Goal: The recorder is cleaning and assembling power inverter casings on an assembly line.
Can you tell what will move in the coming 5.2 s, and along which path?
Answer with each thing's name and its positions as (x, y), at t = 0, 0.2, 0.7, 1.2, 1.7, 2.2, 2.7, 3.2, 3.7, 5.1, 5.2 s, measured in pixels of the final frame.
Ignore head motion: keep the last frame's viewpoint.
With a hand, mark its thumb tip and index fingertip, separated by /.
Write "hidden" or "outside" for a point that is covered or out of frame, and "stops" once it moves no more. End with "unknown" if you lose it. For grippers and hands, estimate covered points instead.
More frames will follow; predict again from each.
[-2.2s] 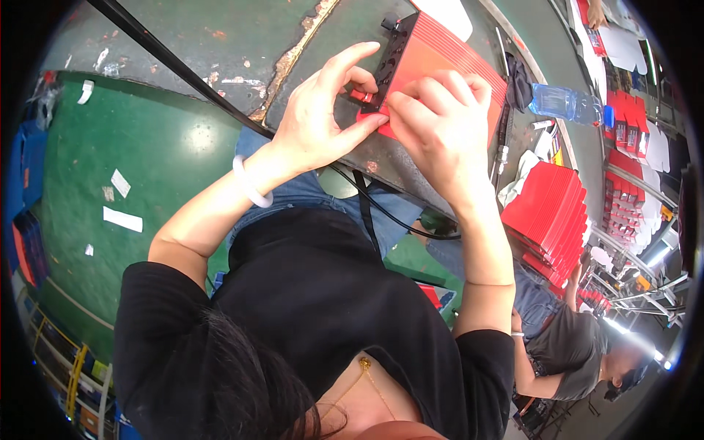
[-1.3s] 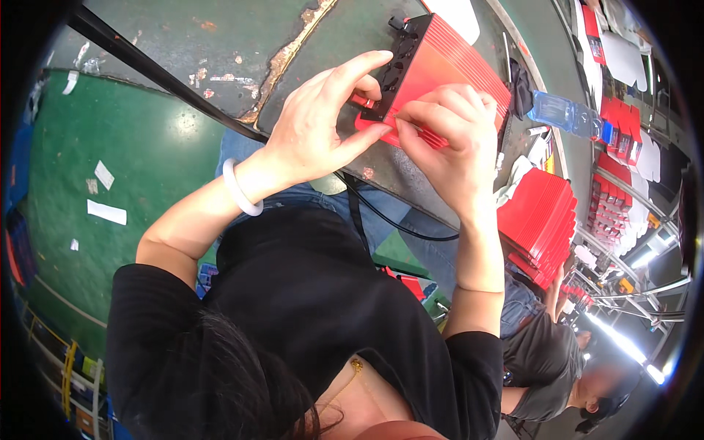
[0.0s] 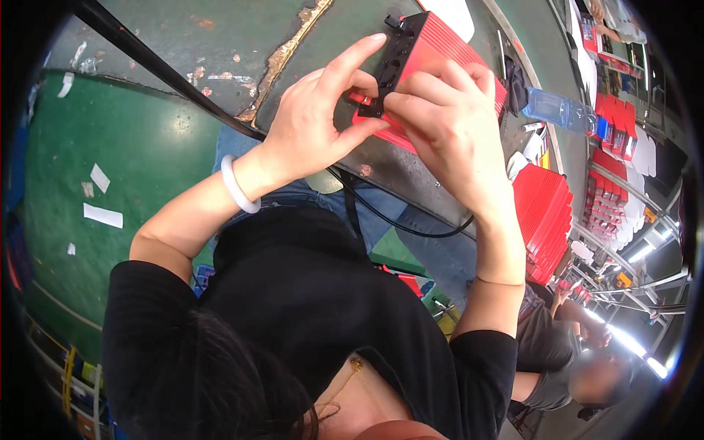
thin small cleaning pick: (410, 110) (413, 110) (400, 124) (396, 123) (398, 126) (395, 116) (392, 107) (386, 107) (385, 111) (392, 111) (391, 109)
left hand: (374, 123)/(379, 38) (371, 123)/(372, 38) (372, 122)/(374, 38) (370, 120)/(376, 41) (371, 122)/(374, 43) (363, 52)/outside outside (360, 112)/(362, 62) (369, 115)/(378, 67) (375, 113)/(371, 47) (373, 92)/(348, 15)
right hand: (402, 120)/(397, 105) (417, 121)/(419, 111) (411, 130)/(412, 121) (408, 131)/(409, 124) (409, 133)/(410, 125) (388, 110)/(388, 103) (404, 113)/(409, 110) (395, 113)/(400, 111) (395, 123)/(398, 114) (404, 114)/(407, 111) (400, 112)/(402, 110)

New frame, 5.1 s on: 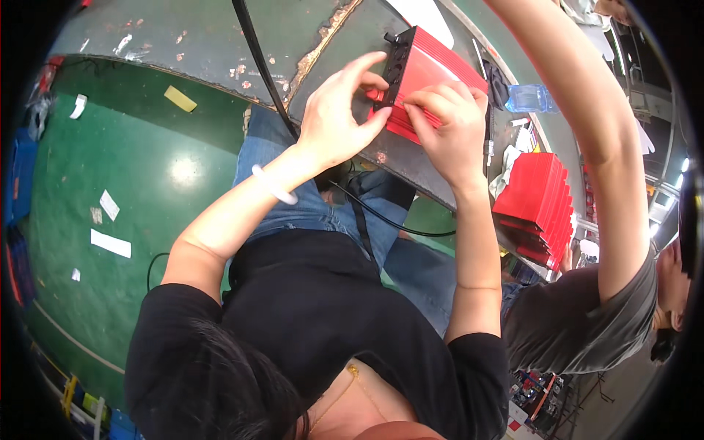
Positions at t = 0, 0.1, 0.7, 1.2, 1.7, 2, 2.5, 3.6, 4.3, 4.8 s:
thin small cleaning pick: (400, 103) (399, 102) (402, 105) (408, 111) (403, 112) (402, 114) (401, 113) (389, 109) (393, 110) (404, 81)
left hand: (387, 107)/(380, 51) (385, 86)/(362, 25) (380, 102)/(374, 45) (380, 111)/(383, 57) (389, 111)/(386, 60) (391, 115)/(390, 64) (390, 114)/(392, 67) (391, 112)/(379, 55) (375, 109)/(367, 43) (369, 113)/(364, 50)
right hand: (410, 106)/(412, 102) (407, 103)/(409, 100) (410, 109)/(410, 102) (417, 118)/(421, 113) (407, 122)/(413, 118) (404, 127)/(408, 121) (402, 125)/(407, 117) (396, 125)/(396, 114) (398, 130)/(402, 120) (464, 153)/(467, 151)

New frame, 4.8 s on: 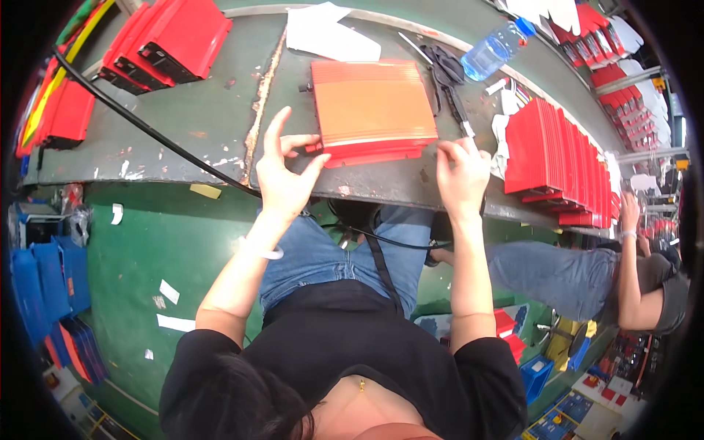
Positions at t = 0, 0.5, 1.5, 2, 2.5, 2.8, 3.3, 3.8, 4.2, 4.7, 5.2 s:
thin small cleaning pick: (337, 113) (336, 84) (347, 74) (331, 89) (330, 90) (328, 90) (325, 93) (321, 91) (324, 92) (324, 93) (345, 57)
left hand: (325, 155)/(287, 107) (323, 135)/(311, 108) (322, 131)/(312, 119) (323, 134)/(315, 117) (336, 142)/(321, 119) (338, 143)/(322, 120) (339, 144)/(323, 119) (337, 144)/(323, 120) stops
right hand: (442, 149)/(443, 144) (348, 87)/(347, 79) (360, 79)/(348, 72) (349, 92)/(336, 85) (353, 95)/(337, 87) (354, 93)/(339, 87) (346, 91)/(333, 86) (346, 87)/(335, 84) (345, 88)/(337, 85) (340, 90)/(336, 88) (353, 59)/(348, 57)

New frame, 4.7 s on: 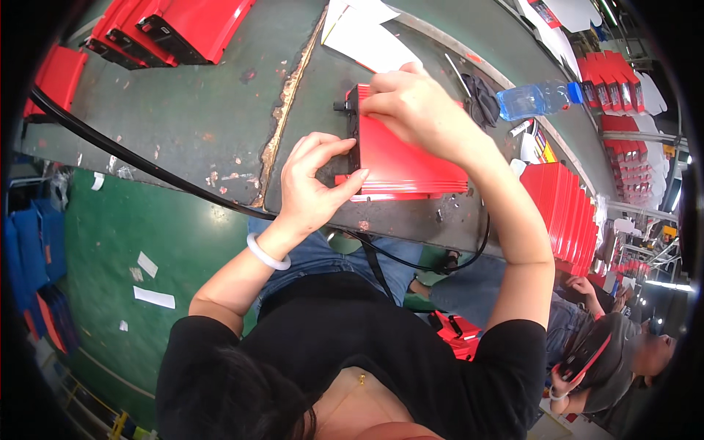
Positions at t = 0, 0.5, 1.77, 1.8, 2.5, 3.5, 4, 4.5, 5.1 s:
thin small cleaning pick: (360, 113) (396, 82) (375, 144) (377, 145) (376, 106) (368, 107) (363, 112) (368, 108) hidden
left hand: (358, 173)/(350, 144) (358, 171)/(348, 143) (364, 153)/(367, 147) (365, 156)/(369, 150) (381, 200)/(354, 142) (306, 147)/(301, 122) (373, 203)/(350, 113) (370, 199)/(345, 109) (362, 193)/(334, 108)
right hand: (378, 116)/(374, 111) (403, 87)/(398, 83) (383, 155)/(381, 135) (384, 155)/(382, 136) (388, 107)/(387, 97) (379, 108)/(375, 104) (374, 113)/(372, 107) (378, 112)/(377, 105) (446, 63)/(446, 55)

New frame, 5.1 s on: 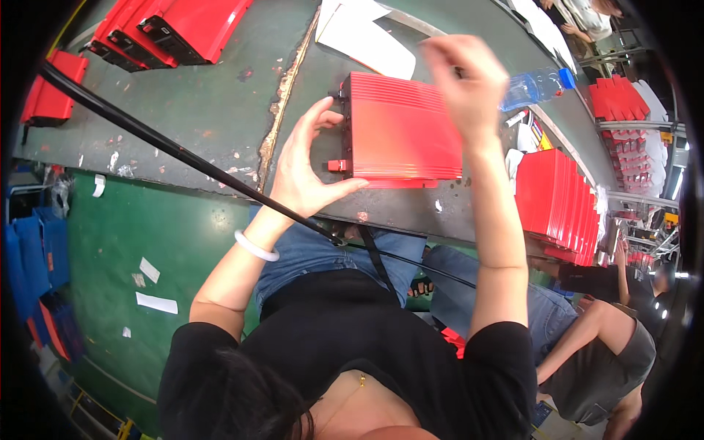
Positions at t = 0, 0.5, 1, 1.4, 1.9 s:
left hand: (361, 182)/(332, 99) (207, 125)/(226, 125) (280, 94)/(270, 85) (287, 115)/(268, 100) (297, 114)/(272, 101)
right hand: (438, 52)/(437, 44) (527, 67)/(520, 68) outside outside outside

